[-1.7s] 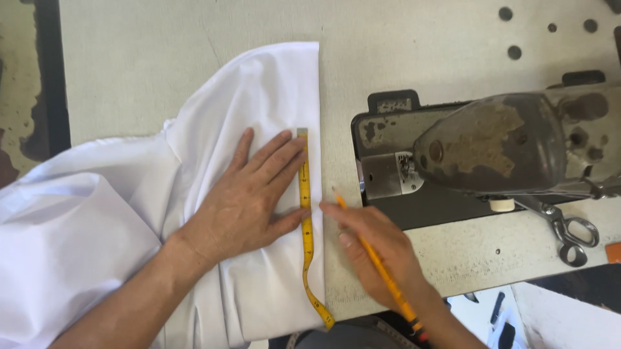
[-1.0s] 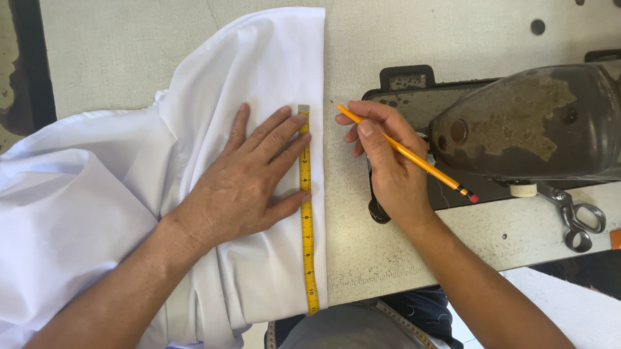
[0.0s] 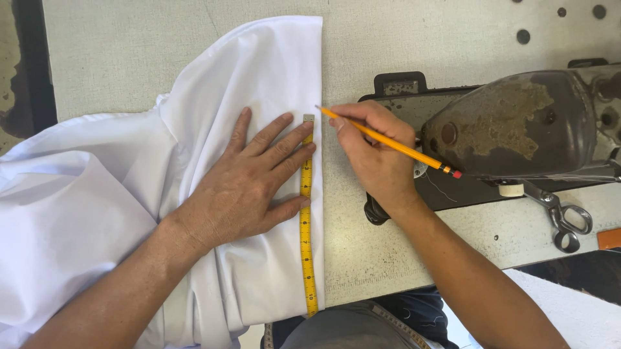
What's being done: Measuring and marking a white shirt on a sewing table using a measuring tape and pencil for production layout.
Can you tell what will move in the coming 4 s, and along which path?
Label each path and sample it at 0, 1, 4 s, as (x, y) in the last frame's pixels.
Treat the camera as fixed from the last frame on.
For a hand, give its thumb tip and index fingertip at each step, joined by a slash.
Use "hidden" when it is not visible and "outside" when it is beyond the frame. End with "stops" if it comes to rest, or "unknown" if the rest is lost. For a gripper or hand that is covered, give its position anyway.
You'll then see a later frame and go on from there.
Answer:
yellow measuring tape: (306, 218) (312, 221) (328, 286)
yellow pencil: (389, 142) (390, 134) (581, 198)
left hand: (310, 200)/(314, 146) (310, 206)/(310, 152) (233, 317)/(236, 255)
right hand: (340, 119)/(332, 112) (337, 116)/(328, 116) (346, 317)/(338, 288)

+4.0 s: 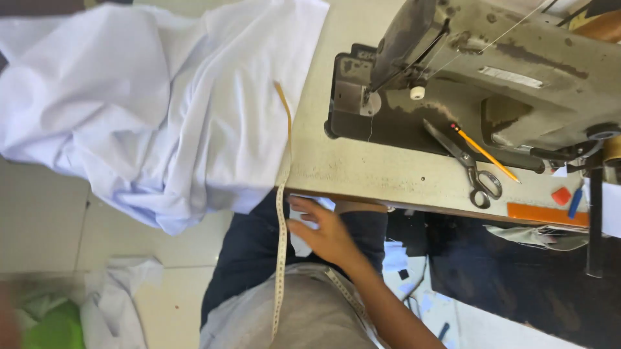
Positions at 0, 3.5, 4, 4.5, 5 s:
white shirt: (160, 107) (211, 145) (213, 146) (210, 134) (211, 127)
left hand: (216, 29)/outside (287, 31)/(291, 12) (287, 27)/outside (286, 3)/outside outside
right hand: (290, 224)/(290, 201) (507, 142)/(511, 144) (302, 39)/(298, 48) (296, 43)/(294, 51) (298, 44)/(295, 51)

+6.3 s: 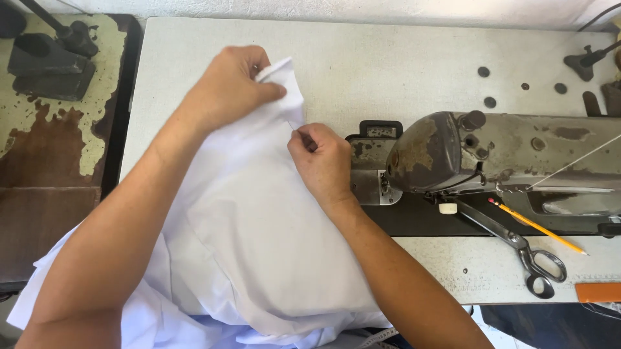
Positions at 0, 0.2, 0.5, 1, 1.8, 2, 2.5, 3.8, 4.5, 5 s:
white shirt: (218, 233) (221, 236) (229, 237) (238, 244) (211, 200) (202, 204) (294, 209) (294, 209) (193, 223) (197, 232)
red-headed pin: (291, 127) hidden hidden hidden (260, 70) hidden hidden (231, 110) stops
left hand: (280, 88)/(262, 86) (286, 91)/(269, 90) (278, 92)/(268, 89) (301, 113)/(296, 111) (238, 37)/(236, 36) (258, 52)/(264, 36) (293, 173)/(300, 120) (308, 177)/(306, 123) (298, 175)/(298, 154) (294, 184)/(298, 177)
right hand: (297, 135)/(296, 139) (295, 137)/(295, 140) (304, 134)/(297, 134) (303, 129)/(298, 123) (314, 271)/(334, 220) (312, 272)/(334, 220) (480, 314)/(490, 272) outside (313, 195)/(313, 200) (310, 196)/(311, 199)

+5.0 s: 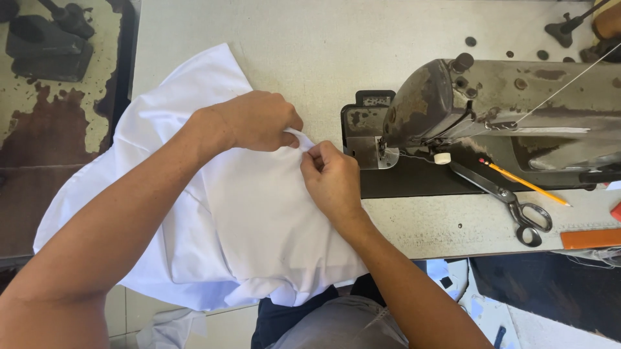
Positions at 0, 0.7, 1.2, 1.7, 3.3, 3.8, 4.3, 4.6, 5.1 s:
white shirt: (204, 194) (209, 195) (212, 187) (226, 153) (225, 144) (217, 163) (220, 161) (226, 165) (232, 167)
red-headed pin: (306, 150) (303, 155) (306, 146) (308, 87) hidden hidden hidden hidden hidden
left hand: (293, 144)/(296, 139) (295, 145)/(301, 137) (253, 119)/(220, 86) (278, 45)/(261, 7) (327, 157)/(343, 122) (329, 170)/(326, 152) (328, 175)/(327, 171) (332, 182)/(335, 179) (323, 177)/(330, 176)
right hand: (308, 157)/(309, 160) (311, 160)/(305, 161) (307, 161)/(309, 146) (321, 249)/(328, 214) unknown

